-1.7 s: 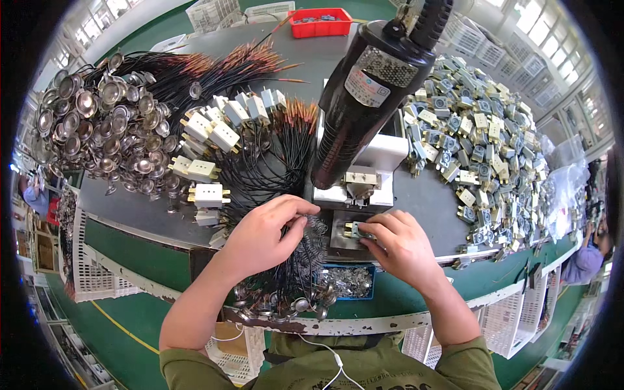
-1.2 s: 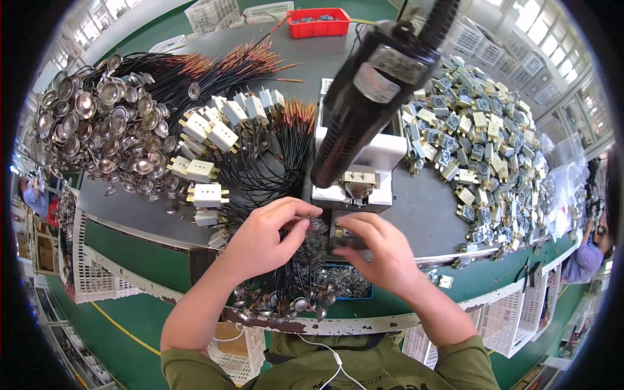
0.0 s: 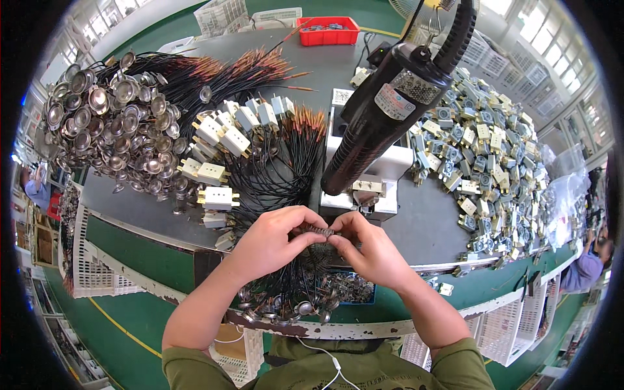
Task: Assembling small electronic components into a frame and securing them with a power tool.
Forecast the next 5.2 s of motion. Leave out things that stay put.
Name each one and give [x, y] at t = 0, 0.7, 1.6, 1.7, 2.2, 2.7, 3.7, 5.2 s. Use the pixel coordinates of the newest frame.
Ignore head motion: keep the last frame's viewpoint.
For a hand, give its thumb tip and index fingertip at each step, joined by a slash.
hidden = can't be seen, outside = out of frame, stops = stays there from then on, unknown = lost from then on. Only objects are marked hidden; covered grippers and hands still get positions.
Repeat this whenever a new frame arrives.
small coil springs: [322, 232] [325, 234] [338, 236] [340, 238] [334, 244] [325, 234] [323, 226] hidden
left hand: [319, 241]/[319, 227] [316, 240]/[318, 228] [317, 248]/[327, 246] [317, 251]/[330, 248] [318, 250]/[326, 246] [317, 240]/[317, 227] [319, 236]/[316, 221] [283, 242]/[286, 231]
right hand: [334, 240]/[336, 228] [331, 243]/[332, 230] [343, 219]/[340, 240] [345, 218]/[342, 245] [336, 220]/[336, 251] [333, 236]/[332, 232] [327, 240]/[331, 225] [343, 267]/[323, 247]

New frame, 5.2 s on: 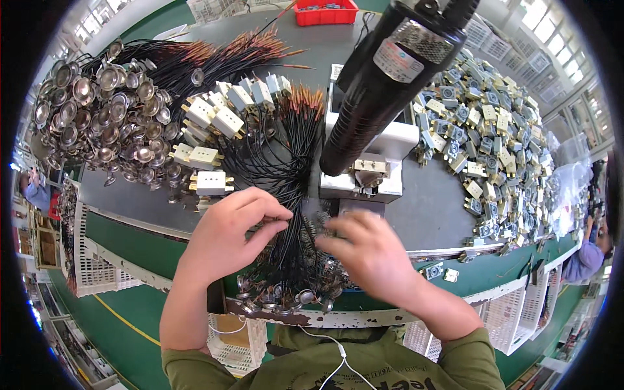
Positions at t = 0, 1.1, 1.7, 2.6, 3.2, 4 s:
metal disc with black wire: hidden [346, 280] [358, 283] [387, 242] [400, 230] [366, 250]
left hand: [281, 227]/[284, 216] [316, 229]/[312, 215] [353, 226]/[356, 221] [341, 250]/[346, 239] [357, 250]/[363, 237] [350, 258]/[332, 246]
right hand: [345, 253]/[324, 232] [352, 277]/[338, 234] [350, 289]/[334, 270] [387, 245]/[373, 228] [415, 228]/[402, 214] [370, 256]/[362, 234]

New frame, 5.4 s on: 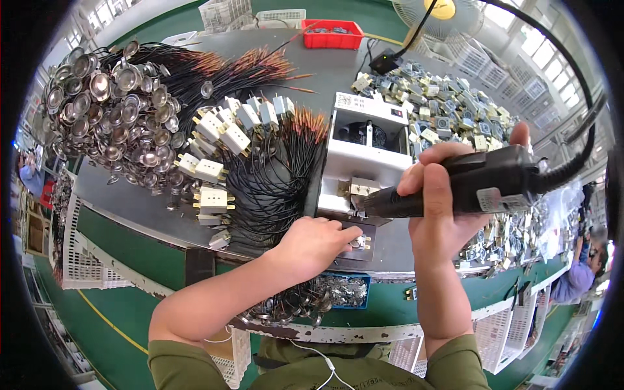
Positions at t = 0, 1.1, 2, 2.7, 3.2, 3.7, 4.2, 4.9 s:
black electric screwdriver: [463, 185] [416, 141] [448, 209] [442, 216] [441, 222] [494, 226] [457, 190] [428, 159]
left hand: [349, 250]/[355, 233] [347, 251]/[354, 234] [349, 251]/[352, 234] [345, 251]/[348, 236] [345, 252]/[352, 235] [349, 292]/[352, 288] [352, 299]/[355, 295] [343, 255]/[342, 251]
right hand: [420, 168]/[512, 127] [383, 153]/[431, 78] [394, 205]/[471, 148] [383, 209]/[467, 142] [379, 217]/[465, 154] [492, 210]/[550, 150] [416, 171]/[503, 133] [383, 152]/[463, 90]

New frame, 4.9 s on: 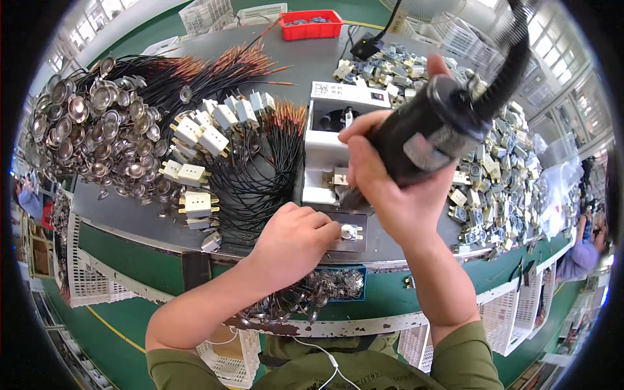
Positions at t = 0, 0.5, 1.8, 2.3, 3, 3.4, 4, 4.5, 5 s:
black electric screwdriver: [414, 141] [428, 193] [386, 197] [475, 163] [442, 128] stops
white and metal thermostat housing: [349, 233] hidden hidden [348, 246] [207, 170] [201, 178] stops
white and metal thermostat housing: hidden hidden hidden hidden hidden hidden hidden [454, 199] [395, 240]
metal disc with black wire: [348, 232] hidden hidden [346, 244] hidden hidden hidden hidden hidden
white and metal thermostat housing: hidden hidden hidden hidden hidden [391, 228] [391, 243] stops
left hand: [335, 248]/[334, 244] [332, 244]/[330, 237] [335, 242]/[330, 225] [334, 254]/[347, 241] [186, 168]/[184, 161] [181, 183]/[193, 160] [292, 221]/[291, 218] [292, 220]/[289, 217] [284, 218]/[287, 208]
right hand: [359, 138]/[443, 64] [364, 191]/[462, 111] [325, 205]/[392, 121] [444, 153]/[499, 95] [468, 182]/[485, 161] [469, 156]/[482, 140] [448, 190]/[456, 161] [452, 210]/[459, 187] [389, 256]/[395, 225]

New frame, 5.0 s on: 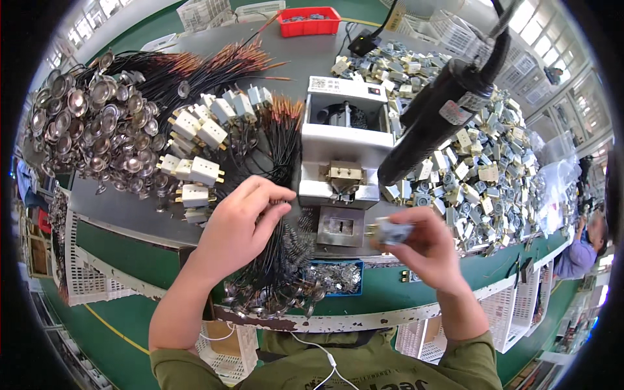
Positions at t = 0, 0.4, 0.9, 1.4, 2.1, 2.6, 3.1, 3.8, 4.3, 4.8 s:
white and metal thermostat housing: [392, 232] [345, 225] stops
metal disc with black wire: hidden hidden hidden [356, 286] [359, 270] [385, 261] [366, 240] [355, 250] [353, 248] [348, 261]
left hand: [281, 210]/[285, 201] [275, 207]/[278, 196] [277, 204]/[280, 184] [294, 218]/[293, 206] [334, 232]/[337, 227] [338, 269]/[344, 252] [327, 257]/[330, 246] [321, 256]/[321, 249] [333, 262]/[317, 256] [327, 271]/[334, 253]
right hand: [386, 249]/[391, 218] [350, 239]/[349, 221] [290, 289]/[265, 278] [354, 281]/[356, 273] [361, 274]/[361, 265] [373, 274]/[374, 256] [367, 245]/[349, 227] [356, 253]/[346, 241] [348, 263]/[346, 232] [356, 267]/[348, 242]

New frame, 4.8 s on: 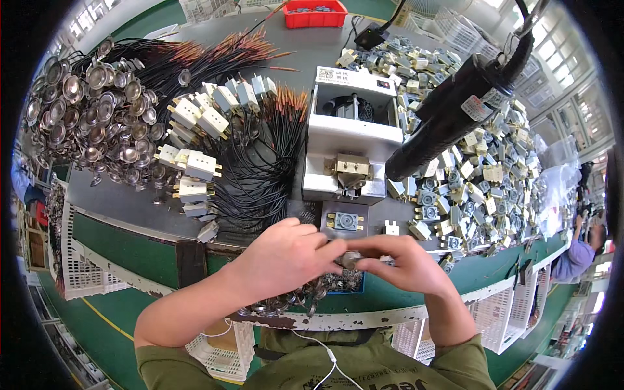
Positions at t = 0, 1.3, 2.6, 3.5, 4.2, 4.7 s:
black electric screwdriver: [451, 115] [490, 163] [440, 160] [460, 185] [439, 193] [434, 188]
metal disc with black wire: [351, 259] [346, 223] stops
left hand: [329, 269]/[336, 251] [337, 232]/[346, 214] stops
right hand: [359, 265]/[351, 239] [464, 144]/[538, 80] [389, 143]/[513, 128] [425, 172]/[509, 107] [387, 182]/[474, 121] [371, 191]/[460, 108]

